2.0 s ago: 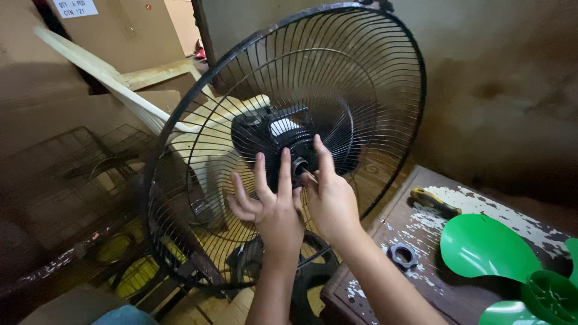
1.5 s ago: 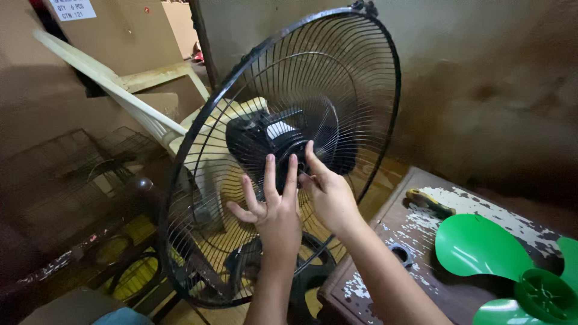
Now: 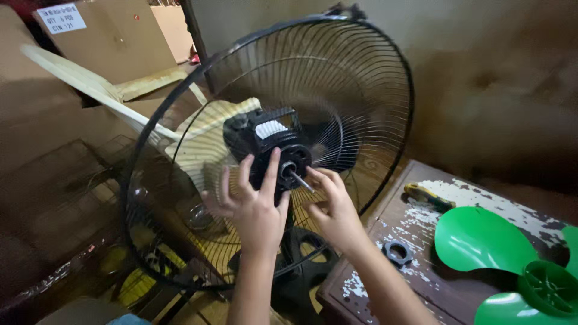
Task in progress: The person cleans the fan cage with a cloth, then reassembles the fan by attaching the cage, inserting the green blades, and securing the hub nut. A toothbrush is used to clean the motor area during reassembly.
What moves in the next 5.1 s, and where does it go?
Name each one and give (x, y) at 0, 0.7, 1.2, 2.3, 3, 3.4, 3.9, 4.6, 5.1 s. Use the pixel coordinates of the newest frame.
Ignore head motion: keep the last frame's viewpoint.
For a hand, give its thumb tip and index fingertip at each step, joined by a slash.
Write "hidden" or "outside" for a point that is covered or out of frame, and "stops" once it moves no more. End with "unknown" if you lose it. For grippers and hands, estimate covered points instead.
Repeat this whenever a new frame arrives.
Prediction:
black wire rear fan cage: (278, 157) (275, 149) (269, 149) (267, 156) (270, 152) (271, 153) (275, 147) (276, 150) (273, 155)
left hand: (288, 193)/(275, 157) (292, 188)/(269, 155) (288, 190)/(271, 158) (287, 193)/(282, 164) (282, 191)/(280, 162) (280, 187)/(282, 169) stops
right hand: (306, 203)/(302, 168) (331, 241)/(369, 217) (341, 221)/(353, 201) (332, 231)/(340, 224) (335, 222)/(369, 201) (345, 182)/(372, 142) (386, 117)/(387, 107) (390, 111)/(383, 106) (387, 117)/(382, 104)

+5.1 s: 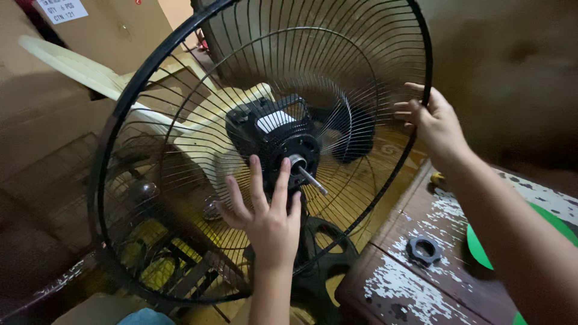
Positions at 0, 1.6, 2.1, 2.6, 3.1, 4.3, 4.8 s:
black wire rear fan cage: (280, 150) outside stops
left hand: (300, 190)/(290, 166) (420, 289)/(433, 256) outside unknown
right hand: (413, 102)/(407, 86) outside outside outside unknown

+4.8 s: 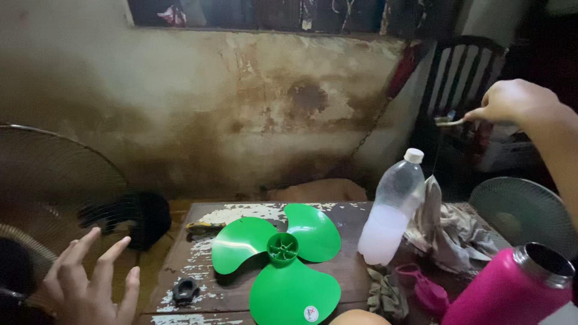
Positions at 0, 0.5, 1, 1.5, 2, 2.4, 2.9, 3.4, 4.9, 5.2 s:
black wire rear fan cage: (45, 221) (45, 221) (45, 221) outside outside outside outside stops
pink and white toothbrush: (464, 120) (304, 63) (52, 260) (58, 227) (27, 234) (39, 224) (2, 221) outside outside outside
left hand: (130, 273)/(121, 246) (81, 297)/(54, 268) (45, 313)/outside (60, 297)/(20, 268) (73, 298)/(32, 266) (73, 295)/(31, 266) (76, 295)/(36, 263) (72, 297)/(38, 264) stops
right hand: (464, 124)/(486, 116) (315, 78)/(324, 65) (76, 262)/(84, 254) (78, 229)/(69, 224) (59, 221)/(45, 216) (59, 228)/(41, 223) (24, 213)/(22, 211) outside outside outside

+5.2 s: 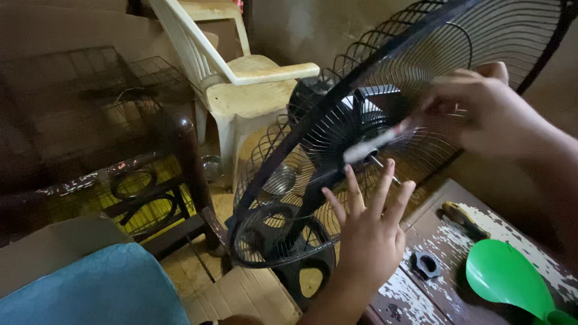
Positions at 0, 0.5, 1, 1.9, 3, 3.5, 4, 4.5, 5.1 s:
black wire rear fan cage: (370, 137) (373, 142) (351, 142) (339, 136) (331, 136) (330, 137) (332, 130) stops
pink and white toothbrush: (390, 135) (411, 134) (437, 136) (452, 160) (439, 183) (464, 194) (491, 295) (508, 315) (508, 315)
dark plastic hub nut: (425, 265) (425, 265) (425, 265) (425, 265) (425, 265) (425, 265) (425, 265) (425, 265) (463, 261)
left hand: (397, 224)/(411, 181) (399, 229)/(412, 184) (399, 226)/(406, 179) (394, 226)/(403, 182) (395, 223)/(399, 181) (394, 224)/(400, 181) (387, 228)/(397, 178) (397, 248)/(411, 197) (431, 267)/(425, 222)
right hand: (421, 126)/(425, 116) (431, 127)/(427, 120) (426, 147)/(428, 147) (428, 162)/(431, 163) (408, 187)/(418, 194) (423, 203)/(427, 202) (465, 291)/(463, 294) (457, 291)/(470, 289) (442, 274)/(484, 222)

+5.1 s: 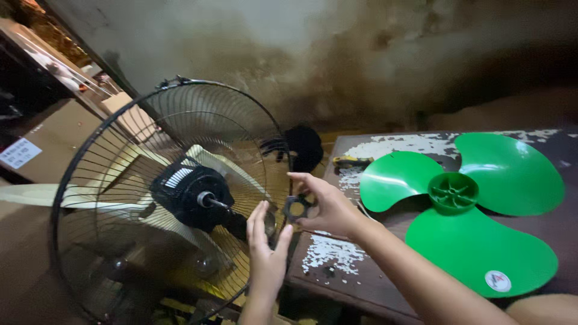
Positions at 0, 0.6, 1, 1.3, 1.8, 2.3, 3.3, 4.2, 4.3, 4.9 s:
dark plastic hub nut: (296, 209) (273, 216) (268, 217) (271, 217) (288, 203) (285, 208) (285, 234) (287, 238) (285, 239) (267, 230)
dirty white cloth: hidden hidden hidden hidden hidden hidden outside outside outside (367, 21)
left hand: (288, 227)/(267, 202) (279, 235)/(276, 232) (275, 235)/(269, 227) (277, 235)/(273, 225) (262, 231)/(264, 233) (271, 228)/(259, 213) (296, 246)/(278, 219) (297, 247)/(280, 221) (298, 247)/(278, 221) (280, 240)/(257, 214)
right hand: (299, 224)/(290, 176) (287, 231)/(271, 191) (305, 212)/(316, 213) (286, 210)/(283, 217) (298, 198)/(297, 207) (296, 205)/(293, 207) (407, 186)/(410, 181) outside outside outside

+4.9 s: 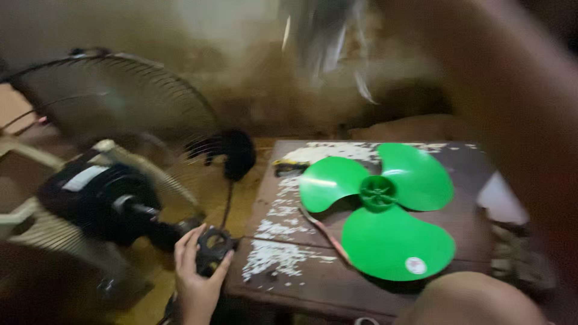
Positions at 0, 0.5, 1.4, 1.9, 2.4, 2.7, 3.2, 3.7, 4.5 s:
dark plastic hub nut: (214, 244) (209, 243) (229, 252) (231, 249) (221, 258) (182, 241) (194, 243) (202, 245) (133, 205)
dirty white cloth: (323, 32) (256, 253) (263, 248) (279, 252) (274, 240) (283, 258) (304, 247) (320, 245) (320, 245)
left hand: (229, 254)/(202, 226) (225, 252)/(199, 225) (255, 260)/(227, 232) (251, 264)/(233, 237) (240, 248)/(225, 233) (204, 241)/(170, 231) (214, 243)/(178, 235) (224, 247)/(184, 236) (187, 234)/(121, 222)
right hand: outside (268, 208)/(262, 193) (254, 243)/(245, 231) (260, 263)/(243, 250) (259, 259)/(237, 241) (293, 229)/(295, 224) (342, 219)/(321, 196) (227, 255)/(215, 216) (142, 224)/(133, 187)

